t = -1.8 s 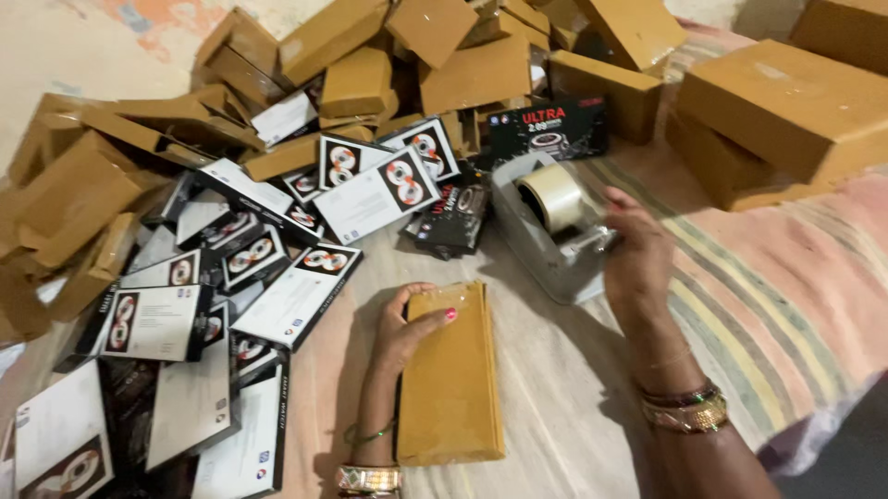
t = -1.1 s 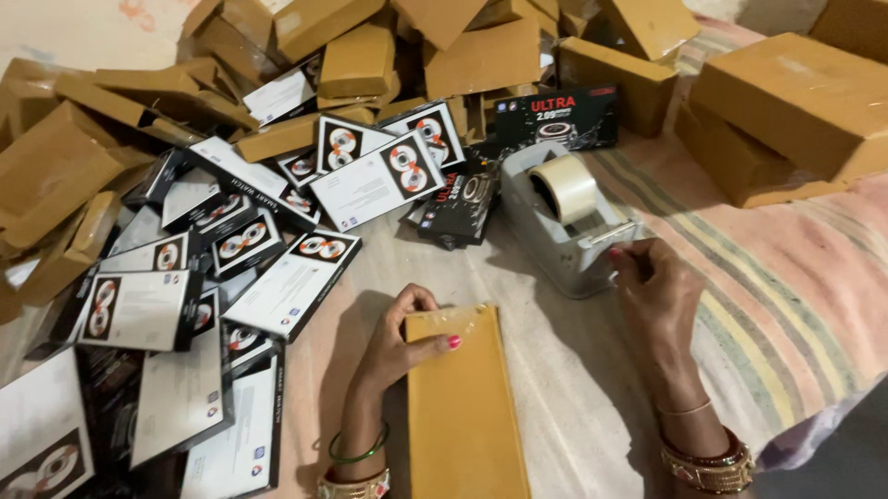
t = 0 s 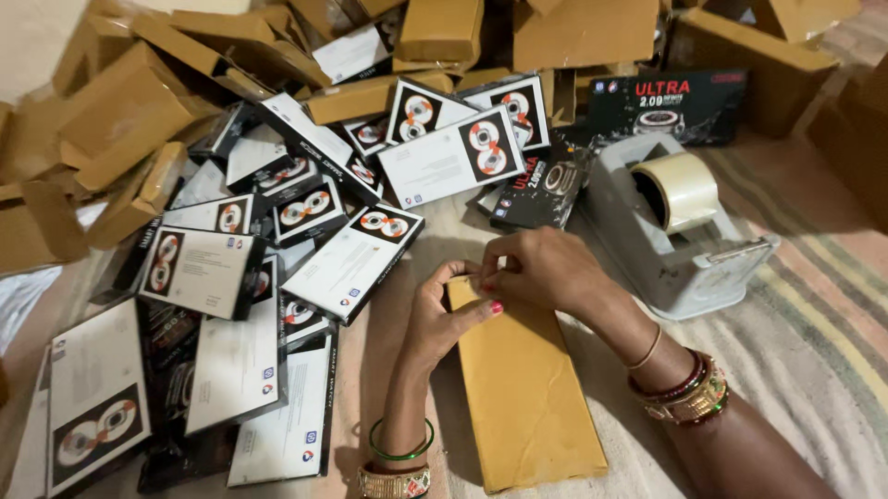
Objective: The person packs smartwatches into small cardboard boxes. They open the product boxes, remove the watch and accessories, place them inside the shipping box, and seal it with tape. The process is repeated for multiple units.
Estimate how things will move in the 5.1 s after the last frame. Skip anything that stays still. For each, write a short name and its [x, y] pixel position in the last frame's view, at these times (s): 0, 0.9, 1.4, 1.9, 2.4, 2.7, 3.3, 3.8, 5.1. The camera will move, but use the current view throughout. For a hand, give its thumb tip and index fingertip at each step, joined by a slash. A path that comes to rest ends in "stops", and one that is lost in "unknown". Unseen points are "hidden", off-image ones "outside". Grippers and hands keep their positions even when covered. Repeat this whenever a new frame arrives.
brown cardboard shipping box: [524, 381] [530, 386] [530, 386] [481, 342] [465, 313] [519, 327] [494, 346] [499, 341] [510, 345]
strip of clear tape: [480, 284] [480, 280] [492, 282] [522, 256] hidden hidden hidden hidden hidden
left hand: [499, 307]/[485, 273] [505, 308]/[470, 250] [507, 310]/[468, 256] [475, 313]/[444, 259] [459, 322]/[440, 253] [528, 364]/[517, 303] [459, 297]/[442, 287] [437, 316]/[410, 296] [470, 330]/[440, 296]
right hand: [490, 286]/[491, 275] [495, 284]/[482, 261] [508, 280]/[502, 270] [536, 264]/[533, 257] [554, 221]/[543, 208] [564, 242]/[544, 227] [499, 299]/[513, 250] [543, 288]/[546, 237] [543, 319]/[548, 263]

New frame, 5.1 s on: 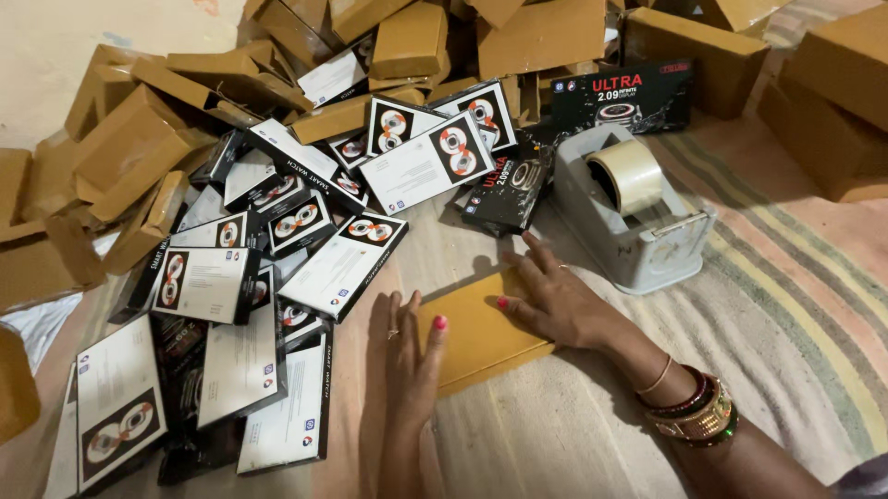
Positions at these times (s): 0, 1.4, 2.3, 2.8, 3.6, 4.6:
brown cardboard shipping box: [479, 330] outside hidden hidden hidden hidden
black Ultra smartwatch box lid: [508, 190] [508, 190] [482, 248] [479, 304] [480, 279] [520, 219]
white smartwatch box tray: hidden hidden hidden hidden [469, 324] [430, 312]
left hand: [436, 318]/[413, 291] [405, 318]/[398, 307] [399, 309]/[415, 305] [436, 320]/[431, 302] [438, 321]/[440, 304] [458, 302]/[379, 256]

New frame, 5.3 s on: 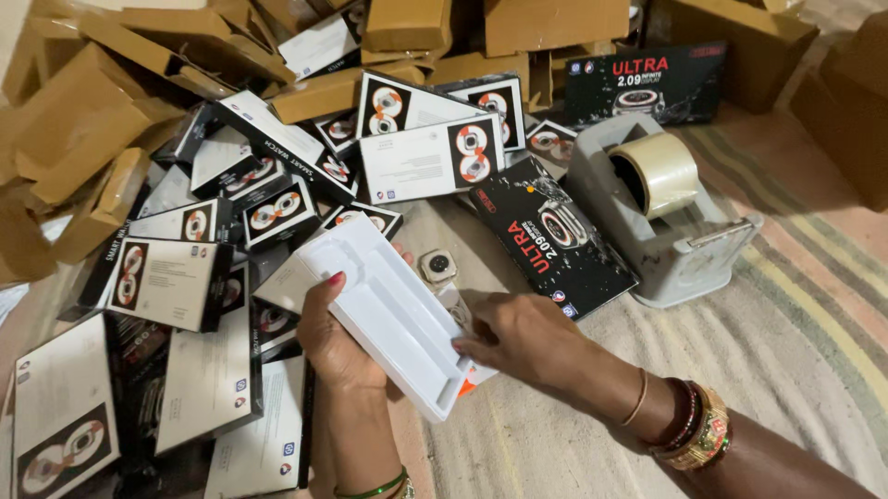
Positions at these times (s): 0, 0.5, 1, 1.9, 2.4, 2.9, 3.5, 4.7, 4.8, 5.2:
white smartwatch box tray: [386, 313] [330, 321] [426, 306] [330, 303] [399, 298] [372, 297] [360, 301] [380, 302] [384, 305] [390, 307]
white charging cable: [461, 316] [464, 317] [430, 302] [362, 314] [426, 316] [399, 312] [384, 315] [406, 320] [409, 326] [411, 325]
orange watch strap: [466, 384] [466, 384] [466, 384] [470, 311] [441, 248] [394, 286] [377, 289] [407, 295] [410, 304] [420, 305]
orange watch strap with buckle: hidden [429, 403] [429, 403] [429, 403] [429, 403] [429, 403] [429, 403] [429, 403] [435, 386] [456, 318]
white paper leaflet: [472, 353] [472, 353] [472, 353] [472, 353] [472, 353] [472, 353] [502, 318] [555, 258] [560, 265] [560, 265]
left hand: [332, 281]/[362, 237] [215, 308]/[264, 246] [341, 268]/[383, 228] [219, 310]/[256, 248] [295, 278]/[332, 229] [257, 294]/[308, 235] [241, 302]/[286, 241] [273, 284]/[318, 232] [280, 285]/[326, 233] [288, 284]/[332, 233]
right hand: [463, 348]/[492, 336] [472, 341]/[495, 329] [471, 321]/[476, 317] [469, 338]/[479, 312] [497, 276]/[493, 251] [491, 282]/[475, 255] [490, 317]/[495, 277] [499, 286]/[487, 260] [481, 317]/[466, 278] [488, 293]/[492, 259]

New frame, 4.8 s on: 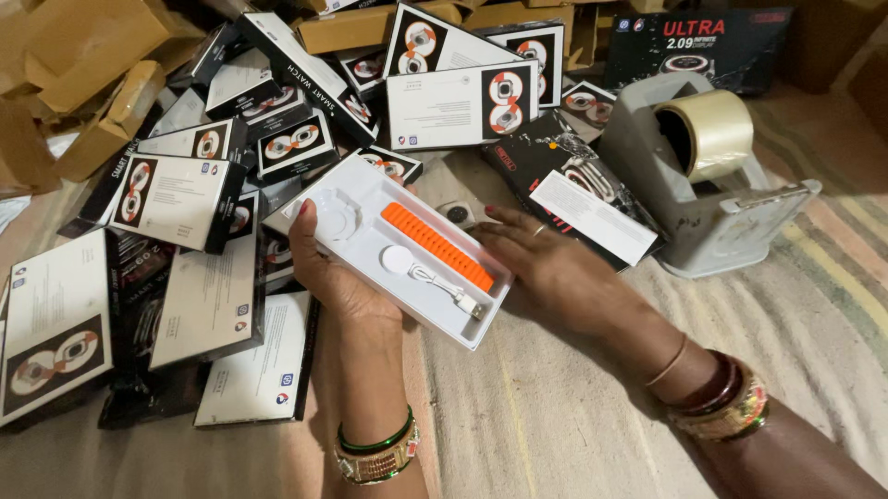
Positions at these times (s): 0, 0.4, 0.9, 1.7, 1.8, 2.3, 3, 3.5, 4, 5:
white smartwatch box tray: [405, 249] [412, 252] [439, 254] [350, 250] [359, 242] [439, 264] [499, 293] [531, 304] [492, 277] [488, 276]
smartwatch body: [455, 215] [455, 215] [452, 212] [449, 209] [464, 200] [564, 137] [556, 181] [477, 202] [425, 215] [430, 222]
white charging cable: [427, 276] [430, 274] [460, 278] [380, 265] [386, 259] [456, 288] [501, 322] [534, 323] [497, 303] [519, 313]
orange watch strap: [437, 245] [447, 247] [487, 257] hidden hidden hidden hidden hidden hidden hidden
orange watch strap with buckle: [491, 288] [513, 227] [473, 239] [388, 226] [396, 219] [496, 237] [564, 269] [594, 276] [548, 254] [585, 300]
white paper leaflet: [592, 218] [592, 218] [592, 218] [592, 218] [592, 218] [592, 218] [592, 218] [592, 218] [574, 203] [497, 260]
left hand: [303, 213]/[350, 171] [312, 214]/[357, 171] [345, 207]/[382, 172] [234, 242]/[276, 185] [244, 237]/[287, 182] [339, 209]/[404, 172] [420, 198]/[444, 189] [431, 198]/[471, 187] [380, 195]/[450, 186] [382, 204]/[431, 187]
right hand: [502, 272]/[492, 229] [513, 247]/[519, 214] [518, 239]/[516, 222] [446, 241]/[439, 215] [456, 245]/[445, 225] [637, 88]/[551, 110] [562, 123]/[529, 167] [490, 191]/[503, 187] [546, 181]/[556, 166] [486, 216]/[487, 212]

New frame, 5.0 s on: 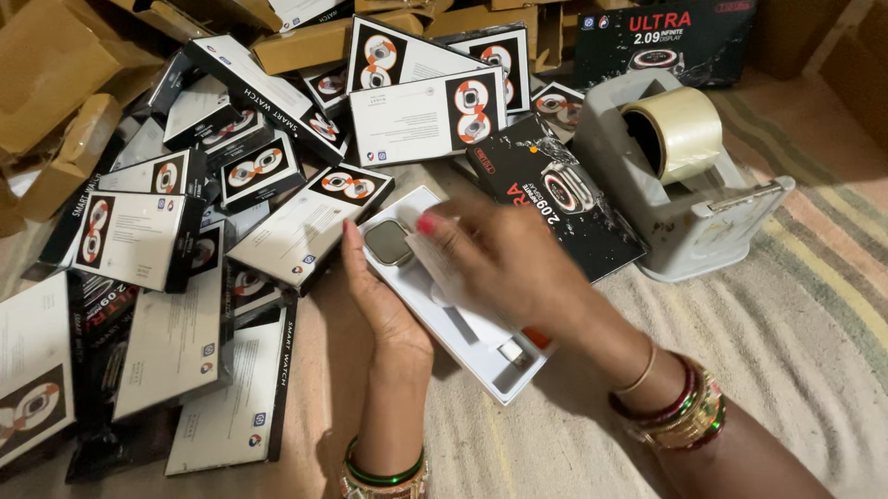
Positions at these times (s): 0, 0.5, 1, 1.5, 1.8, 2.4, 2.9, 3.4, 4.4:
black Ultra smartwatch box lid: [558, 197] [523, 186] [405, 271] [408, 272] [470, 286] [530, 286] [571, 272] [540, 279] outside
white smartwatch box tray: [455, 295] [404, 275] [395, 293] hidden hidden hidden hidden hidden hidden
smartwatch body: [388, 243] [324, 247] hidden hidden hidden hidden hidden hidden hidden
white charging cable: [488, 333] [425, 293] hidden hidden hidden hidden hidden hidden hidden
orange watch strap with buckle: [536, 335] [500, 292] hidden hidden hidden hidden hidden hidden hidden
white paper leaflet: [455, 284] [435, 259] hidden hidden hidden hidden hidden hidden hidden
left hand: [336, 228]/[390, 205] [270, 244]/[340, 193] [297, 239]/[353, 197] [325, 224]/[372, 200] [384, 221]/[407, 210] [538, 88]/[540, 65] [538, 47]/[535, 24] unknown
right hand: [444, 235]/[448, 229] [502, 234]/[541, 126] [414, 336]/[415, 209] [426, 347]/[402, 216] [467, 252]/[467, 218] [490, 265]/[479, 235] [498, 262]/[483, 235] [501, 270]/[495, 242] [756, 202]/[873, 194]

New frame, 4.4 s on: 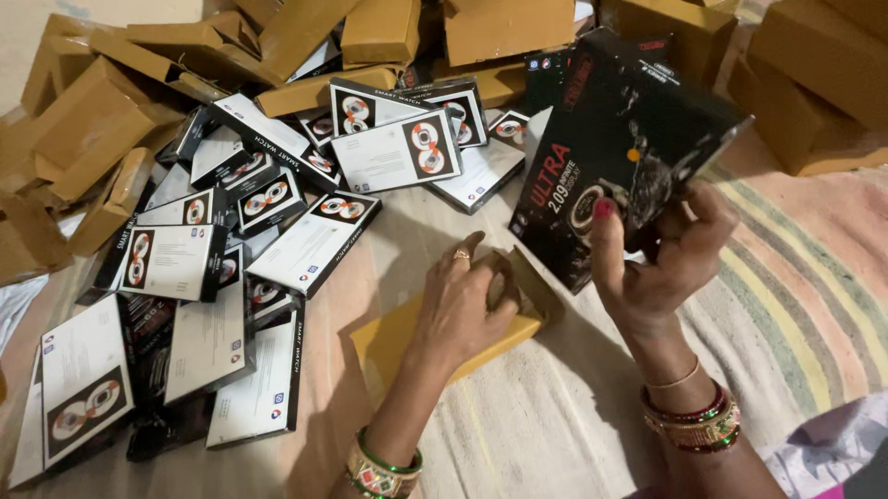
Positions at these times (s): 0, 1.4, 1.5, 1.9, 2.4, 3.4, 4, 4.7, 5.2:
black Ultra smartwatch box lid: [617, 159] [554, 254] [546, 259] [478, 291] [472, 302] [472, 302] hidden hidden hidden
brown cardboard shipping box: [451, 330] [429, 327] [423, 324] [416, 324] [409, 336] [410, 346] [404, 350] stops
left hand: [509, 299]/[501, 276] [502, 347]/[474, 226] [496, 347]/[476, 229] [488, 356]/[478, 240] [490, 359]/[467, 263] [501, 381]/[477, 269] [476, 395]/[470, 270] [473, 387]/[478, 290] [476, 386]/[479, 300]
right hand: [604, 202]/[669, 191] [559, 270]/[614, 222] [573, 267]/[628, 224] [515, 310]/[500, 292] [515, 313]/[510, 275] [507, 320]/[506, 279] [484, 329]/[489, 298] [514, 331]/[514, 302] [632, 177]/[634, 184]

